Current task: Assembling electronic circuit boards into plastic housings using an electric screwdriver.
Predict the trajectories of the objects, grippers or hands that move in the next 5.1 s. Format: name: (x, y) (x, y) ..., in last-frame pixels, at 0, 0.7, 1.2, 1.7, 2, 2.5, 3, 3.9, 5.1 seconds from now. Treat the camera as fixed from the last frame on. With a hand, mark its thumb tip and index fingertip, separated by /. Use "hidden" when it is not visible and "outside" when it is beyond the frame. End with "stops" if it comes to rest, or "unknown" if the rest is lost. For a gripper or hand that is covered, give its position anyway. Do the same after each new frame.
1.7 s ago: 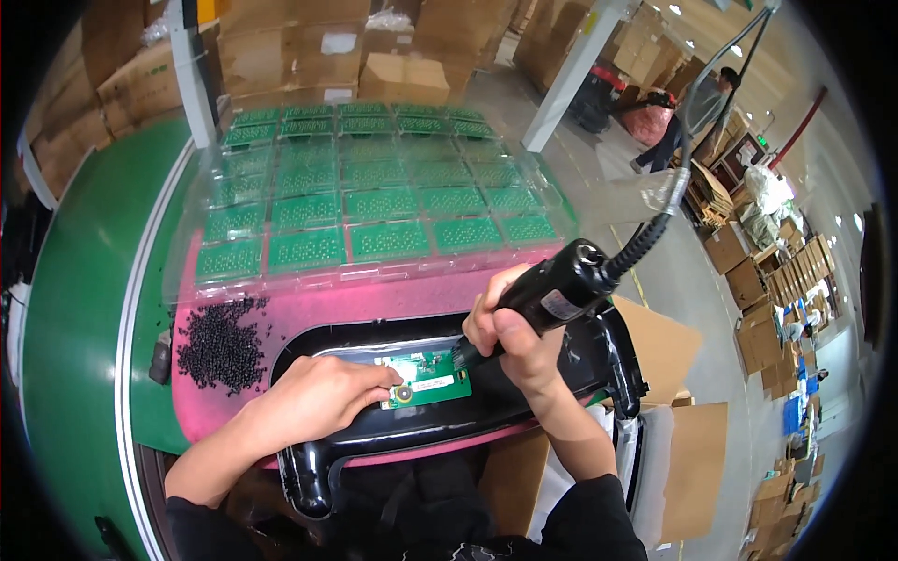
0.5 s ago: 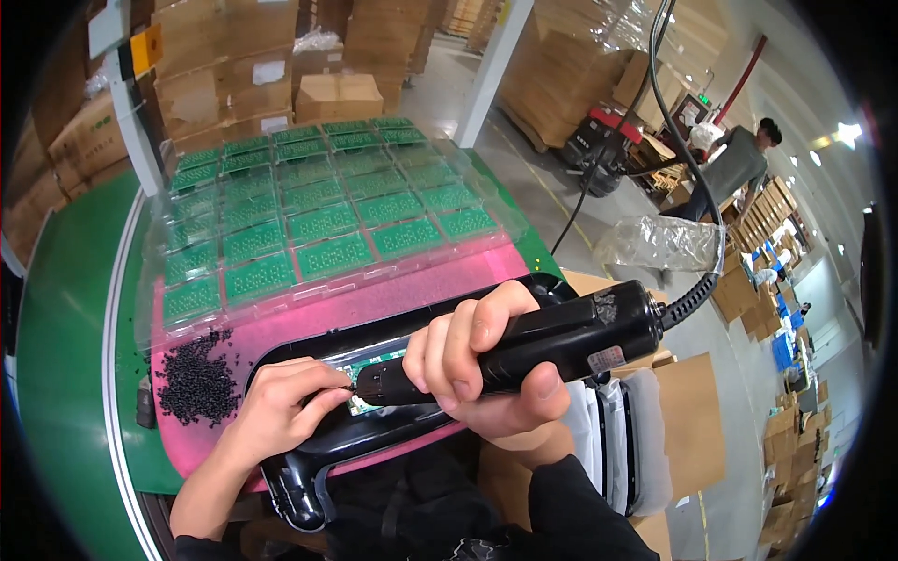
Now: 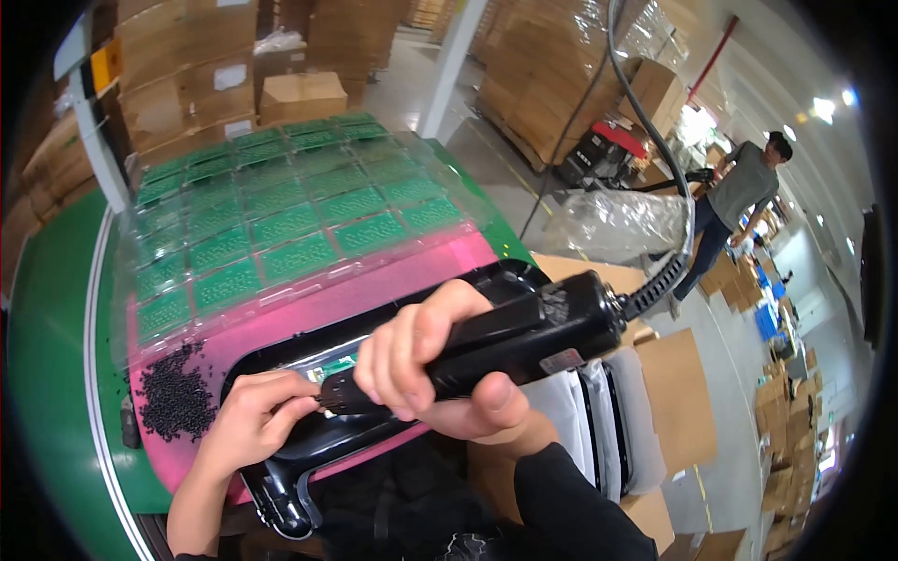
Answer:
black electric screwdriver: (484, 346) (492, 324) (386, 308) (365, 302) (332, 284) (287, 291) (290, 295) (409, 308) (409, 283)
green circuit board: (341, 376) (355, 379) (365, 381) (364, 382) (349, 396) (350, 394) (344, 392) hidden (358, 388)
left hand: (313, 407)/(314, 397) (298, 396)/(301, 393) (314, 384)/(307, 375) (314, 386)/(310, 381) (305, 384)/(302, 379) (295, 384)/(291, 378) (295, 387)/(288, 376) (286, 397)/(279, 392) (300, 383)/(298, 388)
right hand: (532, 391)/(429, 345) (434, 374)/(395, 314) (383, 304)/(352, 294) (325, 332)/(324, 306) (290, 343)/(293, 312) (266, 348)/(270, 317) (265, 349)/(269, 318) (340, 377)/(339, 327) (384, 330)/(393, 311)

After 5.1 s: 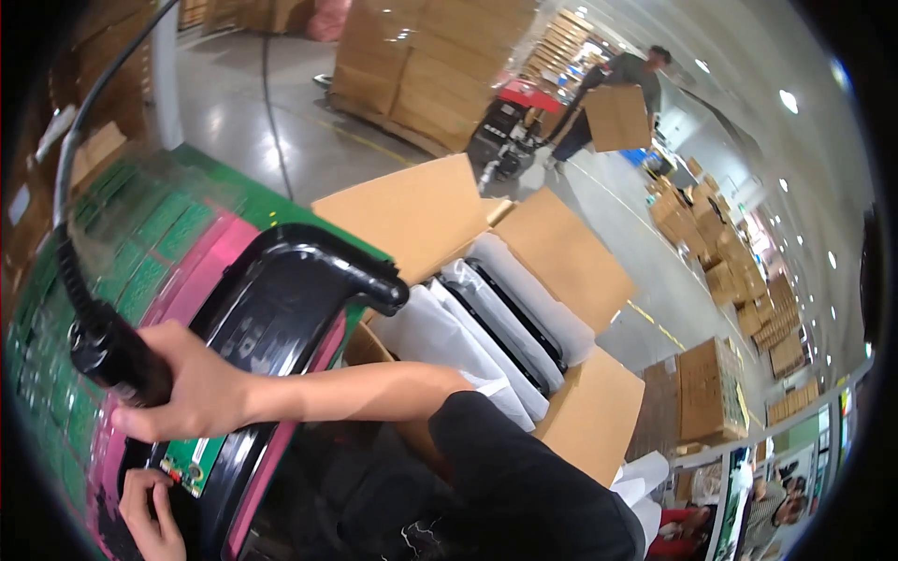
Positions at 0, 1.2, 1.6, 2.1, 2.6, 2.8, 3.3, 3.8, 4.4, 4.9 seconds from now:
black electric screwdriver: (123, 365) (118, 358) (118, 363) (111, 360) (107, 336) (107, 331) (87, 353) (101, 350) (102, 353) (111, 360)
left hand: (156, 485)/(160, 488) (155, 485)/(156, 475) (155, 486)/(158, 476) (164, 511)/(171, 508) (464, 472)/(473, 460) (514, 453)/(520, 448) (534, 438)/(525, 451) (243, 522)/(239, 514) (171, 492)/(168, 479) (176, 495)/(173, 487)
right hand: (128, 426)/(131, 398) (129, 415)/(131, 392) (127, 419)/(124, 391) (119, 416)/(113, 388) (110, 393)/(106, 360) (113, 397)/(106, 363) (105, 399)/(106, 372) (115, 407)/(113, 377) (122, 412)/(114, 379) (124, 412)/(115, 381)

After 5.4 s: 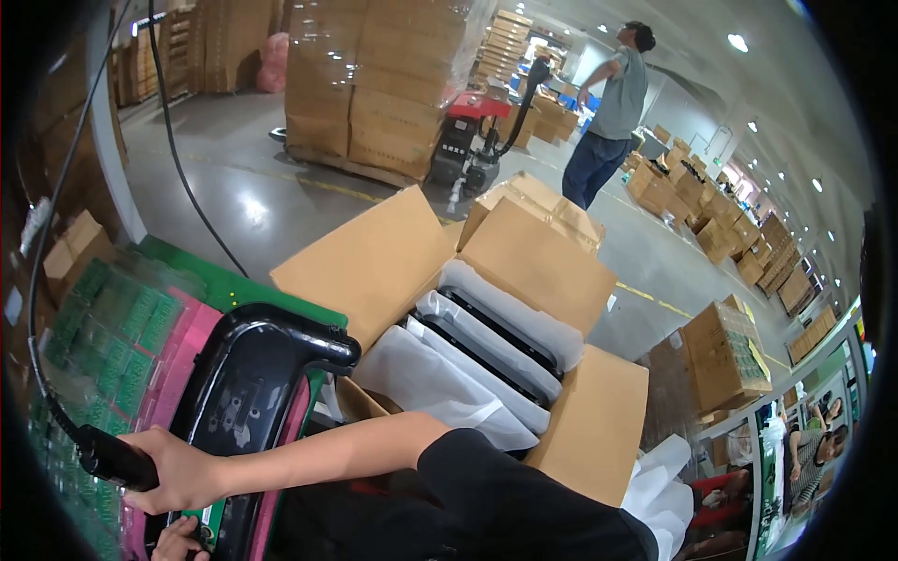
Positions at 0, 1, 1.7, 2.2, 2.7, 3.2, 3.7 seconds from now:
black electric screwdriver: (118, 460) (95, 499) (138, 413) (174, 451) (175, 459) (164, 431) (172, 343)
black plastic housing: (239, 421) (239, 421) (248, 484) (251, 485) (254, 481) (250, 483) (239, 454)
green circuit board: (205, 522) hidden (202, 510) (212, 509) stops
left hand: (199, 554)/(197, 550) (169, 535)/(157, 520) (203, 540)/(153, 497) (223, 546)/(166, 493) (223, 545)/(166, 492) (223, 549)/(165, 494) (217, 557)/(154, 493)

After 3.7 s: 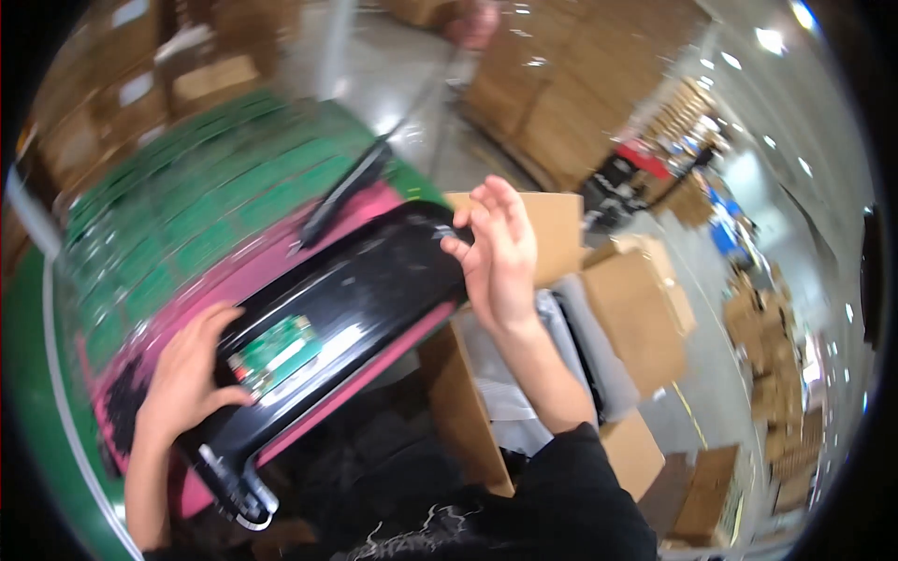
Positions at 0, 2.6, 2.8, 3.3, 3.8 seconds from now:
left hand: (245, 405)/(229, 310) (48, 379)/(33, 356) (59, 342)/(42, 309) (274, 382)/(266, 351) (211, 382)/(187, 346)
right hand: (481, 209)/(487, 180) (488, 410)/(492, 414) (493, 407)/(508, 398) (626, 327)/(634, 323) (545, 379)/(559, 367)

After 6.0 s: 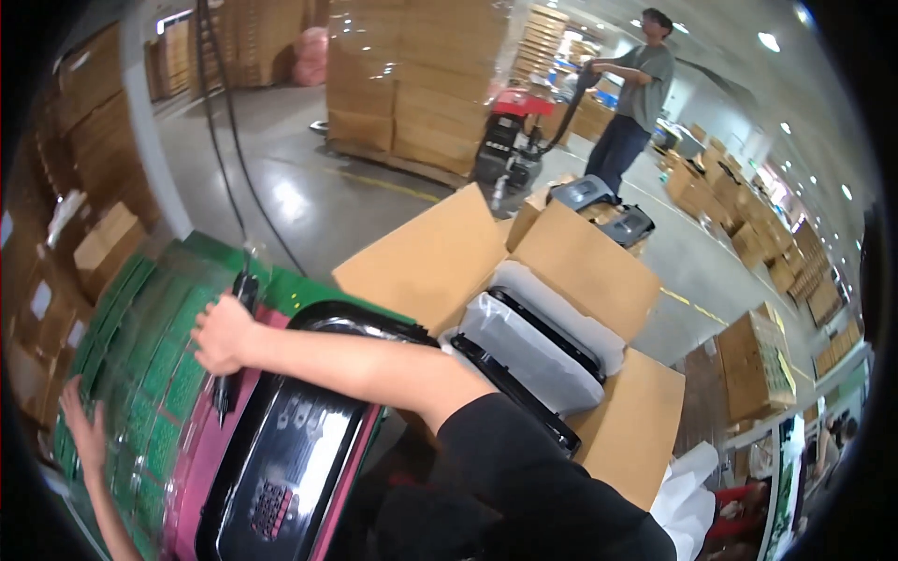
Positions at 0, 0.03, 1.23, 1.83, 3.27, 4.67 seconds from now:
green circuit board: hidden hidden hidden hidden (76, 379) (287, 541)
left hand: (91, 406)/(74, 377) (89, 399)/(72, 370) (93, 381)/(82, 361) (91, 381)/(79, 361) (56, 424)/(61, 399) (246, 539)/(273, 531)
right hand: (202, 356)/(210, 336) (202, 355)/(210, 335) (622, 306)/(635, 286) (509, 433)/(528, 403) (477, 344)/(486, 307) (320, 520)/(306, 505)

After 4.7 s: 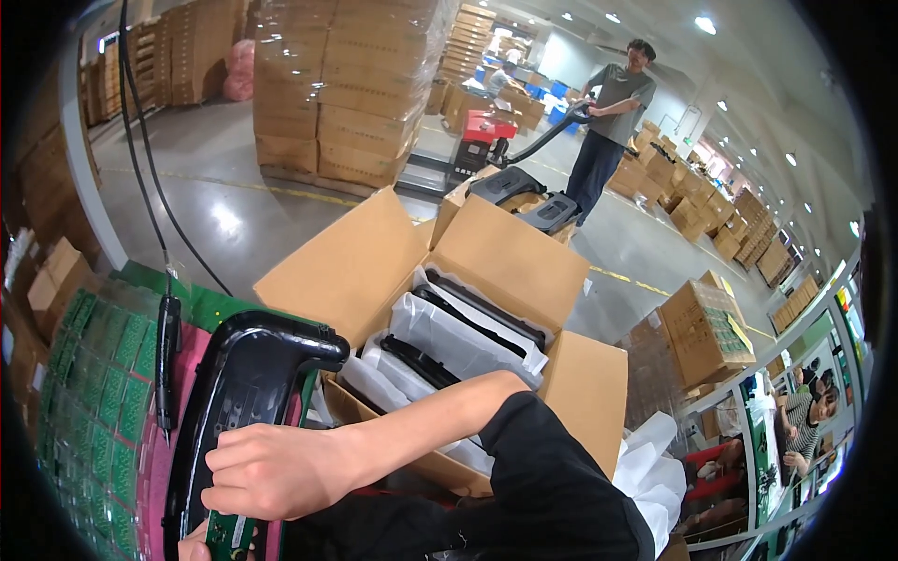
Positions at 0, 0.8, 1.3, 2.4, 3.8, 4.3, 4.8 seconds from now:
green circuit board: (232, 533) (235, 542) (140, 529) outside hidden outside (130, 559)
green circuit board: hidden hidden hidden hidden (64, 455) (124, 444) (105, 465)
left hand: (200, 535)/(228, 532) (209, 544)/(251, 532) (132, 549)/(139, 513) outside/(127, 557) unknown
right hand: (249, 507)/(234, 492) (248, 510)/(216, 497) unknown

